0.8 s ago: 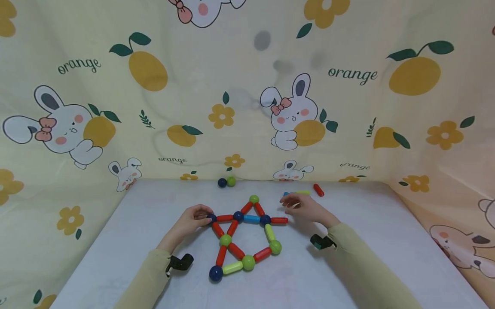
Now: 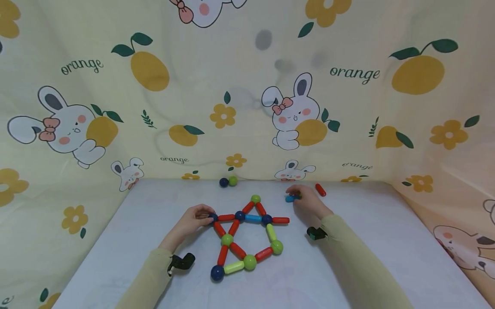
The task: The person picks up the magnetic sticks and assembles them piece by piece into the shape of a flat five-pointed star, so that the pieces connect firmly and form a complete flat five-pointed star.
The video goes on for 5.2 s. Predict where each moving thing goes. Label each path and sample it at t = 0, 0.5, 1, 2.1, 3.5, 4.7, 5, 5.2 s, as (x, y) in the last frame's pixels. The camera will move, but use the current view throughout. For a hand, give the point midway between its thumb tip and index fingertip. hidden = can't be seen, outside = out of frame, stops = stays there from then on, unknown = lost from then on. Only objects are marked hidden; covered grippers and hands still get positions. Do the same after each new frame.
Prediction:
magnetic stick-and-ball star assembly: (246, 238) (246, 237) (246, 237) (246, 238) (261, 239) (269, 237) (273, 240) (273, 240)
red magnetic stick: (281, 221) (281, 221) (281, 221) (281, 221) (244, 205) (241, 211) (241, 218) (242, 217)
light blue magnetic stick: (292, 198) (296, 201) (304, 213) (288, 237) (260, 203) (255, 203) stops
left hand: (218, 215) (218, 215) (218, 215) (218, 215) (241, 245) (226, 222) (230, 216) (222, 190)
right hand: (295, 196) (298, 201) (304, 214) (289, 238) (289, 217) (315, 233) (319, 228) (319, 228)

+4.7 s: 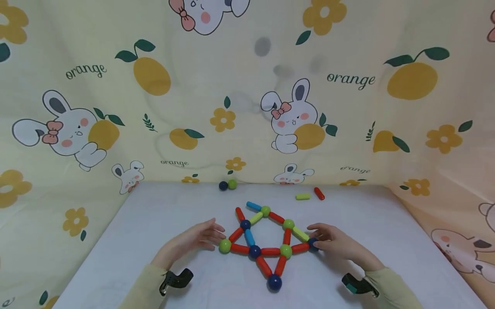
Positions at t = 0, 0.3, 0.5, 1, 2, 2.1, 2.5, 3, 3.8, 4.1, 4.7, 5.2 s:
navy magnetic ball: (224, 185) (224, 185) (224, 185) (224, 185) (226, 193) (226, 196) (228, 202) (235, 209) (240, 208) stops
left hand: (225, 225) (229, 219) (222, 193) (222, 175) (233, 191) (233, 195) (235, 200) (240, 207) (246, 204) stops
right hand: (314, 236) (318, 231) (317, 231) (318, 231) (317, 232) (317, 232) (317, 232) (317, 233) (317, 231) (305, 213) (263, 205) (262, 205)

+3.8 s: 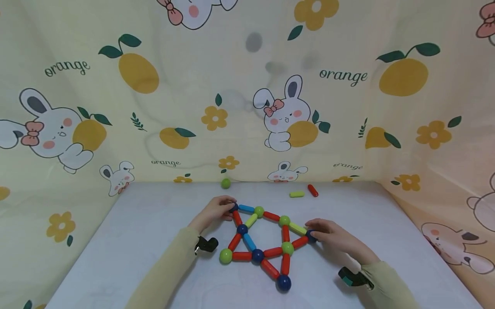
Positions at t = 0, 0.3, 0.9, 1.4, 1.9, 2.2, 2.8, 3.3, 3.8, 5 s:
magnetic stick-and-ball star assembly: (267, 240) (266, 240) (266, 240) (266, 241) (266, 240) (265, 240) (250, 238) stops
red magnetic stick: (237, 218) (237, 218) (237, 218) (237, 218) (237, 218) (238, 219) (243, 207) stops
navy magnetic ball: (234, 207) (235, 207) (234, 207) (235, 208) (233, 208) (234, 208) (248, 198) stops
lime green magnetic stick: (297, 194) (297, 194) (297, 194) (297, 194) (297, 194) (297, 194) (297, 194) (296, 194) (291, 202) (275, 211)
left hand: (240, 203) (239, 203) (237, 203) (238, 204) (236, 227) (237, 246) (218, 217) stops
right hand: (311, 228) (299, 211) (257, 203) (256, 204) (262, 204) (264, 205) (279, 203) (301, 193) (293, 201) (276, 211)

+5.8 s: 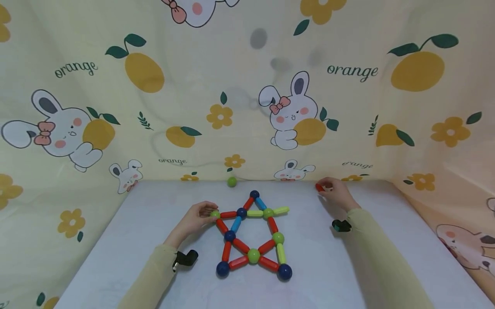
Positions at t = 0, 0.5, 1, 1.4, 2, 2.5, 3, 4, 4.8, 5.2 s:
magnetic stick-and-ball star assembly: (254, 234) (254, 234) (254, 234) (254, 234) (254, 234) (254, 234) (257, 229) (271, 238) stops
red magnetic stick: (248, 203) (248, 203) (248, 203) (248, 203) (248, 203) (248, 203) (236, 206) (240, 247) stops
light blue magnetic stick: (261, 203) (261, 203) (261, 203) (261, 203) (261, 203) (261, 203) (247, 201) (237, 234) stops
navy magnetic ball: (254, 195) (254, 195) (254, 195) (254, 195) (254, 195) (254, 195) (236, 196) (226, 243) stops
lime green magnetic stick: (281, 210) (281, 210) (281, 210) (281, 210) (281, 210) (281, 210) (267, 200) (242, 214) stops
red magnetic stick: (320, 188) (318, 191) (317, 201) (298, 219) (288, 230) (289, 229) (282, 210) (261, 207) stops
left hand: (222, 212) (222, 212) (222, 212) (223, 212) (222, 212) (223, 208) (224, 225) (258, 257) (233, 172) (234, 169)
right hand: (322, 188) (323, 191) (319, 202) (300, 220) (291, 230) (290, 259) (302, 242) (299, 205) stops

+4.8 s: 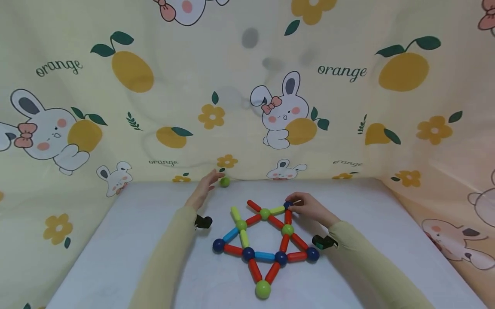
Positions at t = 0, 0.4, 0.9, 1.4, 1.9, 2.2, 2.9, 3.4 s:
lime green magnetic ball: (224, 182) (224, 182) (229, 190) (232, 200) (233, 202) (235, 201) (243, 200) (243, 202)
left hand: (225, 173) (226, 170) (237, 191) (240, 196) (239, 199) (241, 200) (247, 198) (247, 199)
right hand: (292, 204) (291, 205) (292, 205) (292, 205) (291, 204) (288, 198) (265, 204) (265, 205)

